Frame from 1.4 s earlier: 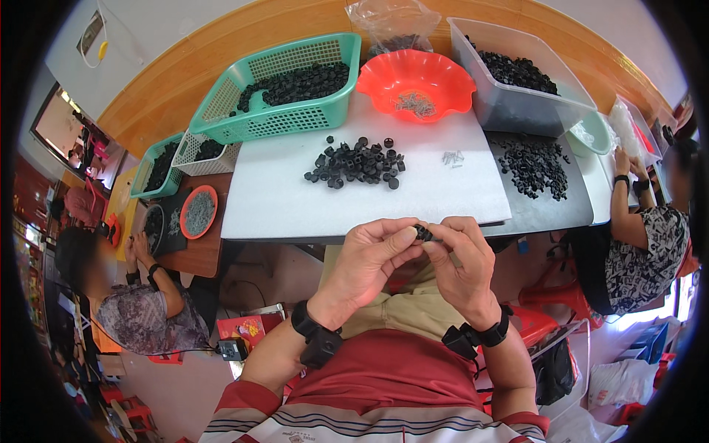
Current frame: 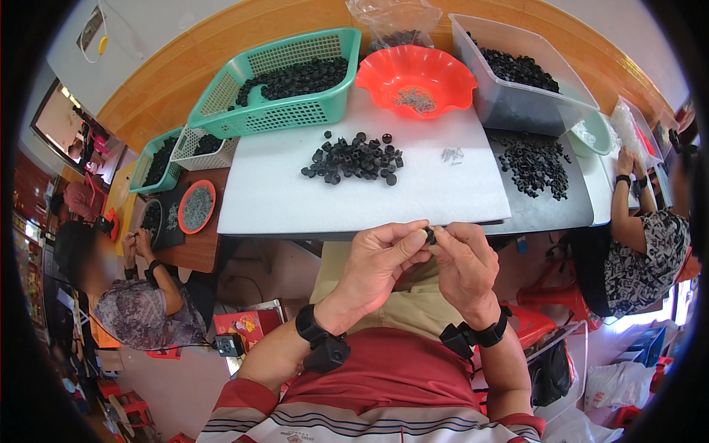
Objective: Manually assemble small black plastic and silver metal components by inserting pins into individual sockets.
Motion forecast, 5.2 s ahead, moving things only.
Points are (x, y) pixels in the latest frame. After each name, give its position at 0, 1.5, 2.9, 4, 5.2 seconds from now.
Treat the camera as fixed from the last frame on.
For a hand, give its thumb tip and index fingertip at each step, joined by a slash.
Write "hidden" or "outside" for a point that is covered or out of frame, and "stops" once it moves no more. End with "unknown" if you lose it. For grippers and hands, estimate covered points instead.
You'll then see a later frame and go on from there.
black plastic socket assembly: (429, 235) (430, 253) hidden hidden hidden
left hand: (415, 238)/(425, 224) (420, 251)/(420, 232) (408, 248)/(410, 237) (323, 138)/(322, 130) (364, 198)/(363, 189)
right hand: (431, 243)/(436, 229) (422, 262)/(421, 238) (447, 217)/(451, 205) (453, 209)/(454, 202) (433, 207)/(434, 197)

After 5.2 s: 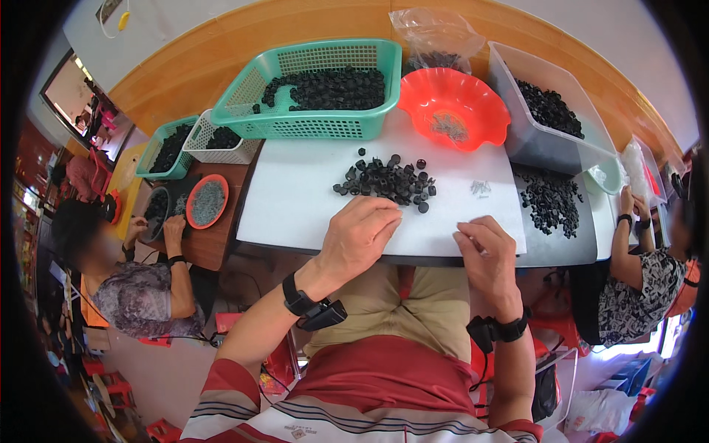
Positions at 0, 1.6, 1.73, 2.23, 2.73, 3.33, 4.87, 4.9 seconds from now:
round black plastic socket: (423, 207) (414, 227) (413, 228) (414, 229) (416, 229) hidden hidden hidden
left hand: (396, 222)/(397, 214) (411, 239)/(414, 218) (411, 239)/(414, 218) (413, 240)/(415, 219) (416, 241)/(416, 221) (421, 224)/(424, 205) (442, 239)/(441, 221) (444, 242)/(442, 224)
right hand: (460, 236)/(461, 227) (472, 209)/(477, 199) (484, 204)/(487, 194) (490, 202)/(485, 195) (471, 221)/(470, 216) (467, 221)/(468, 215) (460, 229)/(460, 224) (459, 232)/(458, 227)

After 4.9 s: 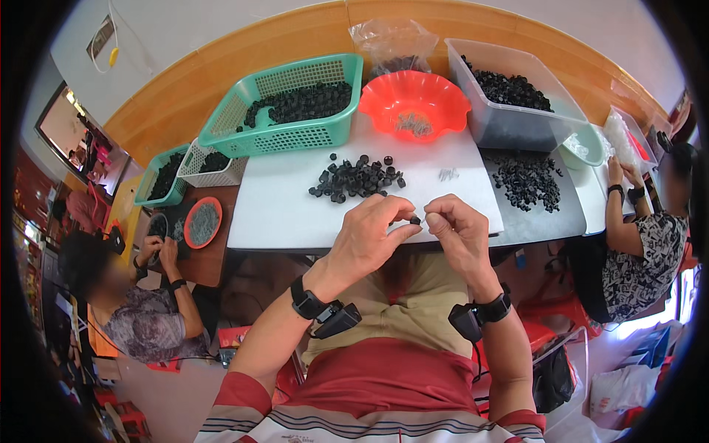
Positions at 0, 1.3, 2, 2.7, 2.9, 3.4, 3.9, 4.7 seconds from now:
small black plastic insert: (414, 220) (424, 248) (425, 255) (426, 262) (426, 259) (426, 254) (426, 248) (437, 245)
thin silver metal pin: (424, 218) (428, 243) hidden hidden hidden hidden hidden (432, 243)
left hand: (414, 228)/(408, 211) (423, 259)/(416, 246) (422, 266)/(416, 254) (424, 272)/(413, 262) (426, 269)/(417, 258) (421, 254)/(423, 249) (414, 243)/(420, 237) (409, 245)/(409, 234)
right hand: (427, 218)/(426, 212) (430, 245)/(433, 237) (432, 254)/(431, 251) (434, 265)/(426, 256) (434, 269)/(426, 254) (424, 266)/(422, 243) (423, 255)/(429, 242) (434, 250)/(442, 237)

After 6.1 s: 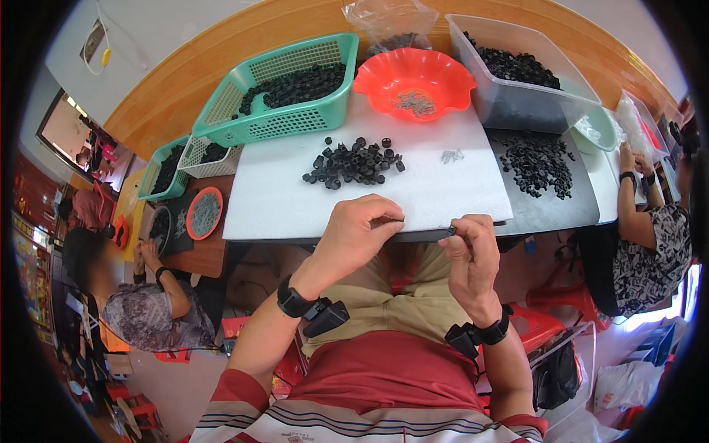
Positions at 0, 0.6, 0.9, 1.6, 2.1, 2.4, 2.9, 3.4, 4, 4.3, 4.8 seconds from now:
round black plastic socket: hidden (401, 216) (397, 214) (391, 212) (398, 217) (400, 219) (405, 221) (406, 224) (408, 229) (413, 232) (418, 230)
small black plastic insert: (452, 230) (437, 230) (431, 227) (418, 222) (408, 221) (408, 222) (410, 224) hidden hidden hidden hidden
thin silver metal pin: (445, 228) (430, 229) (423, 225) (412, 221) hidden hidden hidden hidden hidden hidden hidden
left hand: (395, 227)/(398, 217) (394, 221)/(403, 206) (387, 218)/(397, 204) (374, 211)/(387, 200) (380, 217)/(393, 204) (387, 221)/(397, 207) (392, 222)/(401, 215) (393, 227)/(403, 221) (400, 232)/(406, 219) (404, 240)/(411, 227) (410, 240)/(416, 228)
right hand: (447, 237)/(453, 224) (432, 236)/(440, 222) (426, 234)/(434, 219) (414, 229)/(420, 213) (406, 229)/(411, 212) (406, 231)/(410, 213) (409, 229)/(412, 213) (412, 233)/(412, 216) (414, 236)/(413, 221) (416, 238)/(417, 226) (419, 239)/(420, 230)

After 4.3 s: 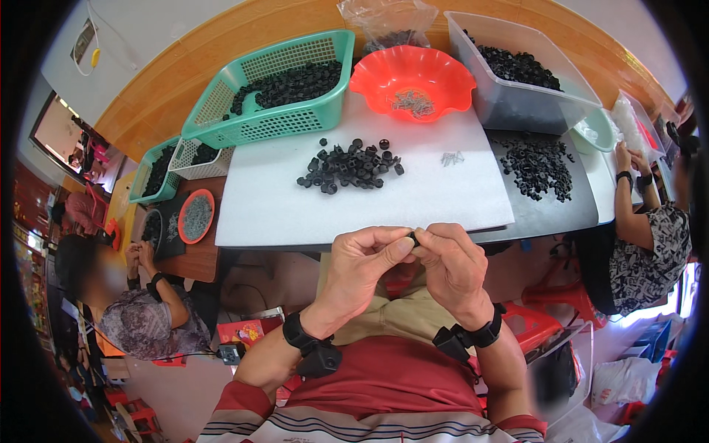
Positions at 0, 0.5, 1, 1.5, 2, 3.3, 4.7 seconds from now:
left hand: (404, 246)/(411, 233) (411, 246)/(417, 233) (402, 252)/(399, 237) (402, 268)/(393, 251) (396, 275)/(389, 264) (267, 108)/(262, 103) (305, 202)/(307, 190)
right hand: (416, 245)/(418, 233) (420, 245)/(421, 236) (405, 265)/(398, 241) (402, 272)/(396, 257) (394, 280)/(392, 266) (430, 285)/(430, 273) (476, 221)/(475, 210)

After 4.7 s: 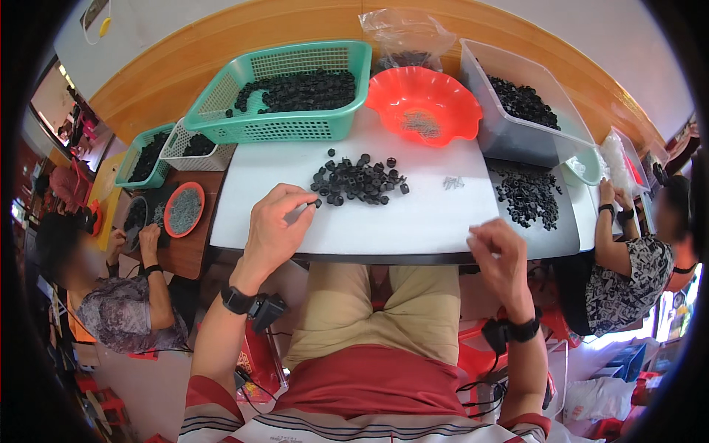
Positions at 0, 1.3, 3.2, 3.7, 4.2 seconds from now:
round black plastic socket: (318, 203) (346, 212) (339, 216) stops
small black plastic insert: hidden hidden (394, 240) (398, 254) (404, 265)
left hand: (310, 210)/(313, 198) (345, 219)/(347, 207) (392, 250)/(382, 226) (399, 263)/(387, 240) (403, 272)/(390, 253)
right hand: (472, 243)/(472, 233) (469, 188)/(469, 179) (410, 243)/(408, 232) (415, 253)/(411, 244) (417, 273)/(403, 259)

